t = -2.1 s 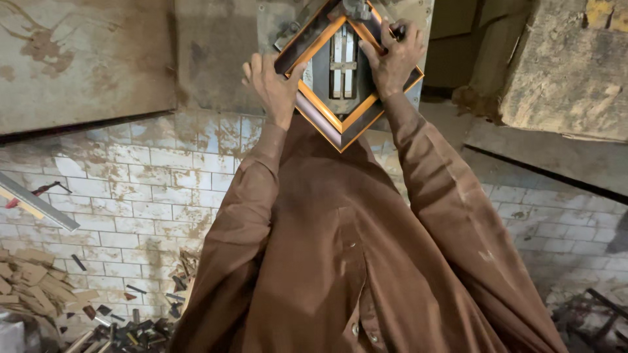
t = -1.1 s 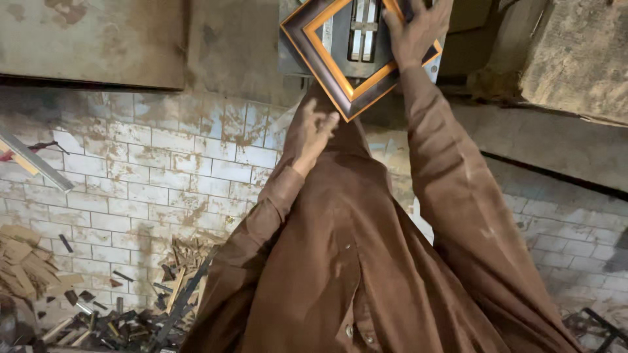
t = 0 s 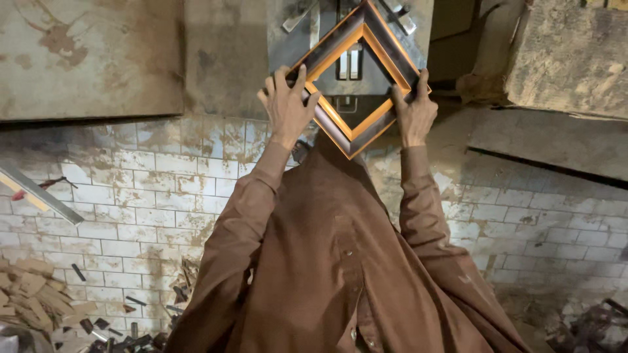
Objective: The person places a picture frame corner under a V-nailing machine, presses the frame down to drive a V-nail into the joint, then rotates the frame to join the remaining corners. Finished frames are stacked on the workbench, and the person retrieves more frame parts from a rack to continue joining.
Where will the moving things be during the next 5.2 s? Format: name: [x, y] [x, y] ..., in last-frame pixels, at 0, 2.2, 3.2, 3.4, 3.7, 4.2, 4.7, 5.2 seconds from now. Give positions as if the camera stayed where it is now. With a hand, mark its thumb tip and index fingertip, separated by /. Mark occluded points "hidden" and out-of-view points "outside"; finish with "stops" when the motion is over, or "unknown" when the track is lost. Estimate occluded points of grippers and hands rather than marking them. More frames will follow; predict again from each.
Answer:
dark picture frame with orange trim: [357, 80] [347, 86] [349, 85] [347, 85] [346, 86] [347, 65] stops
left hand: [316, 93]/[303, 67] [329, 53]/[317, 38] [327, 62]/[316, 30] [326, 62]/[315, 31] [326, 63]/[315, 32] [328, 37]/[316, 2] [310, 45]/[281, 38] [316, 46]/[282, 47]
right hand: [394, 88]/[426, 69] [367, 59]/[383, 49] [366, 64]/[387, 39] [366, 65]/[386, 41] [363, 62]/[385, 40] [363, 39]/[386, 13] [361, 34]/[383, 12] [359, 36]/[381, 23]

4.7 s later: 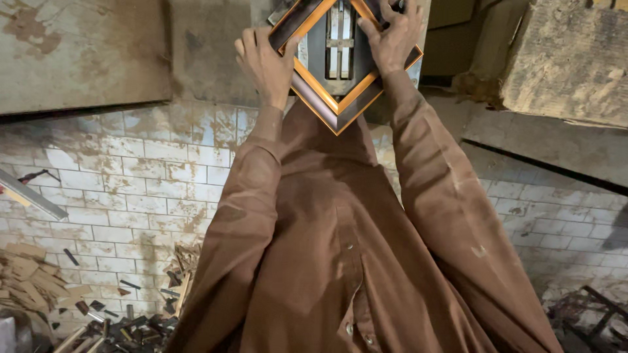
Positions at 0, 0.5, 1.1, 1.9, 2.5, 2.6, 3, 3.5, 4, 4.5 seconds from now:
dark picture frame with orange trim: [342, 51] [340, 56] [340, 57] [341, 57] [327, 88] [335, 94] [479, 46] outside outside outside
left hand: [302, 33]/[270, 24] [309, 34]/[272, 34] [308, 34]/[267, 30] [307, 42]/[272, 39] [319, 147]/[312, 133] [319, 156]/[311, 136] [406, 88]/[401, 43] [342, 104]/[331, 86] [358, 84]/[349, 66] [384, 69]/[380, 49]
right hand: [357, 20]/outside [355, 21]/[379, 7] [354, 25]/[379, 0] [354, 30]/outside [367, 84]/[392, 62] [390, 107]/[406, 82] [509, 103]/[520, 75] outside outside outside

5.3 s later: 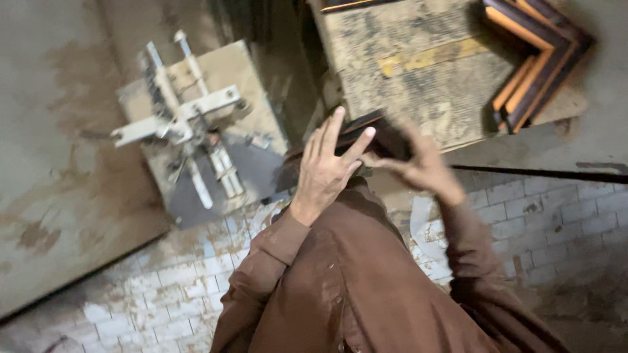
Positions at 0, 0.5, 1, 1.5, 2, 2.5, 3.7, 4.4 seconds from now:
dark picture frame with orange trim, made of two halves: [353, 147] [264, 195] [252, 184] [245, 169] [241, 167] [247, 180] stops
left hand: [352, 160]/[369, 130] [201, 220]/[170, 206] [211, 186]/[183, 183] [213, 171]/[190, 163] [217, 156]/[193, 144] [224, 169]/[199, 155] [228, 174]/[206, 161] [227, 175]/[204, 162]
right hand: [378, 164]/[390, 124] [317, 170]/[333, 137] [295, 176]/[318, 154] [271, 151]/[280, 129] [247, 142]/[251, 117] [258, 155]/[259, 135] [256, 163]/[260, 143] [257, 163]/[260, 144]

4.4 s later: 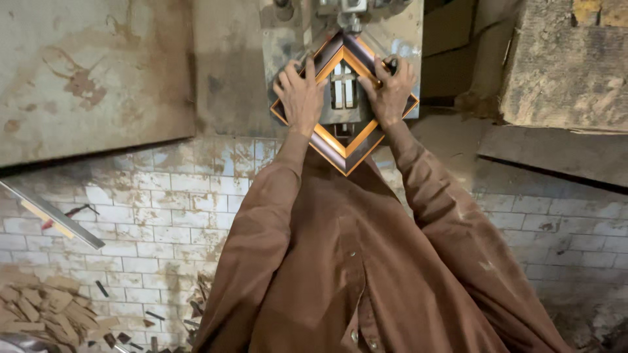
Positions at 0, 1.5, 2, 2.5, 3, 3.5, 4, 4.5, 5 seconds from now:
dark picture frame with orange trim, made of two halves: [344, 102] [346, 87] [348, 90] [347, 87] [326, 132] [348, 114] [345, 81] [346, 85] [345, 101]
left hand: [325, 84]/[309, 59] [313, 84]/[287, 74] [313, 84]/[287, 76] [310, 101]/[277, 83] [315, 180]/[297, 156] [311, 134]/[294, 109] [312, 75]/[306, 58] [326, 62]/[310, 31] [326, 82]/[313, 49]
right hand: [360, 82]/[375, 61] [358, 63]/[376, 40] [357, 68]/[377, 45] [360, 60]/[382, 35] [339, 120]/[363, 86] [381, 118]/[421, 98] [377, 73]/[400, 50] [363, 56]/[377, 31] [362, 76]/[378, 52]

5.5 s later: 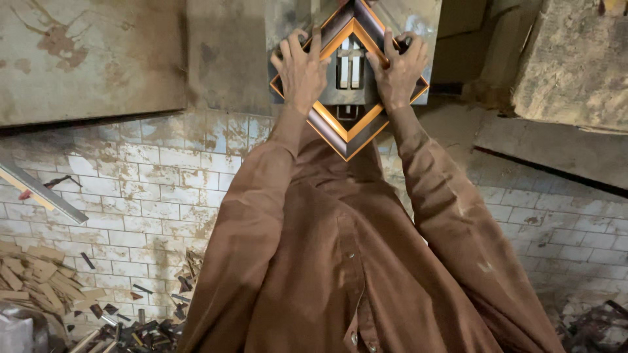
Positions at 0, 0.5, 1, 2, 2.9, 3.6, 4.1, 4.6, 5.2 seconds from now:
dark picture frame with orange trim, made of two halves: [349, 80] [349, 84] [350, 83] [351, 60] [352, 63] [354, 66] [348, 63] [397, 114] outside
left hand: [328, 60]/[316, 29] [327, 68]/[315, 34] [327, 67]/[315, 33] [329, 42]/[313, 4] [315, 59]/[286, 48] [315, 61]/[284, 51] [314, 105]/[269, 92] [359, 162]/[351, 141] outside
right hand: [368, 58]/[387, 32] [368, 64]/[386, 36] [368, 62]/[386, 35] [368, 33]/[391, 5] [364, 42]/[387, 15] [364, 41]/[387, 15] [369, 38]/[396, 11] [425, 129]/[449, 107] outside

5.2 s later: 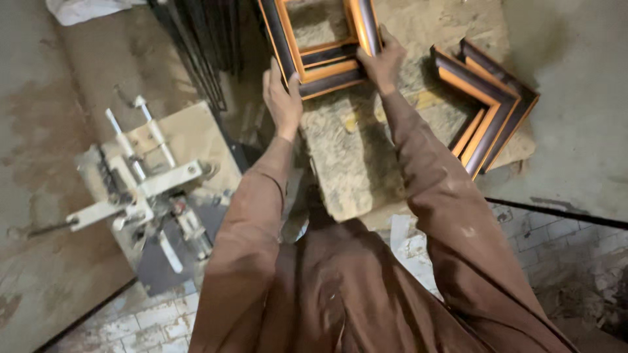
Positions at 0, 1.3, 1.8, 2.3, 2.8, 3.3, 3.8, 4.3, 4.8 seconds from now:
pair of dark L-shaped frame halves with orange trim: [491, 106] [482, 110] [405, 178] [262, 265] [217, 264] [206, 236] [201, 235] [196, 244] [207, 251]
left hand: [296, 72]/[274, 51] [339, 149]/[326, 119] [396, 159]/[428, 131] [249, 252]/[245, 242] [182, 265]/[138, 268] [178, 227]/[154, 231] [188, 220]/[161, 207] [187, 214]/[159, 204] [197, 225]/[170, 215]
right hand: [355, 40]/[379, 13] [454, 129]/[511, 109] [415, 176]/[435, 153] [291, 248]/[286, 204] [276, 219]/[289, 201] [256, 198]/[265, 182] [220, 193]/[219, 175] [210, 193]/[225, 171] [223, 204]/[234, 186]

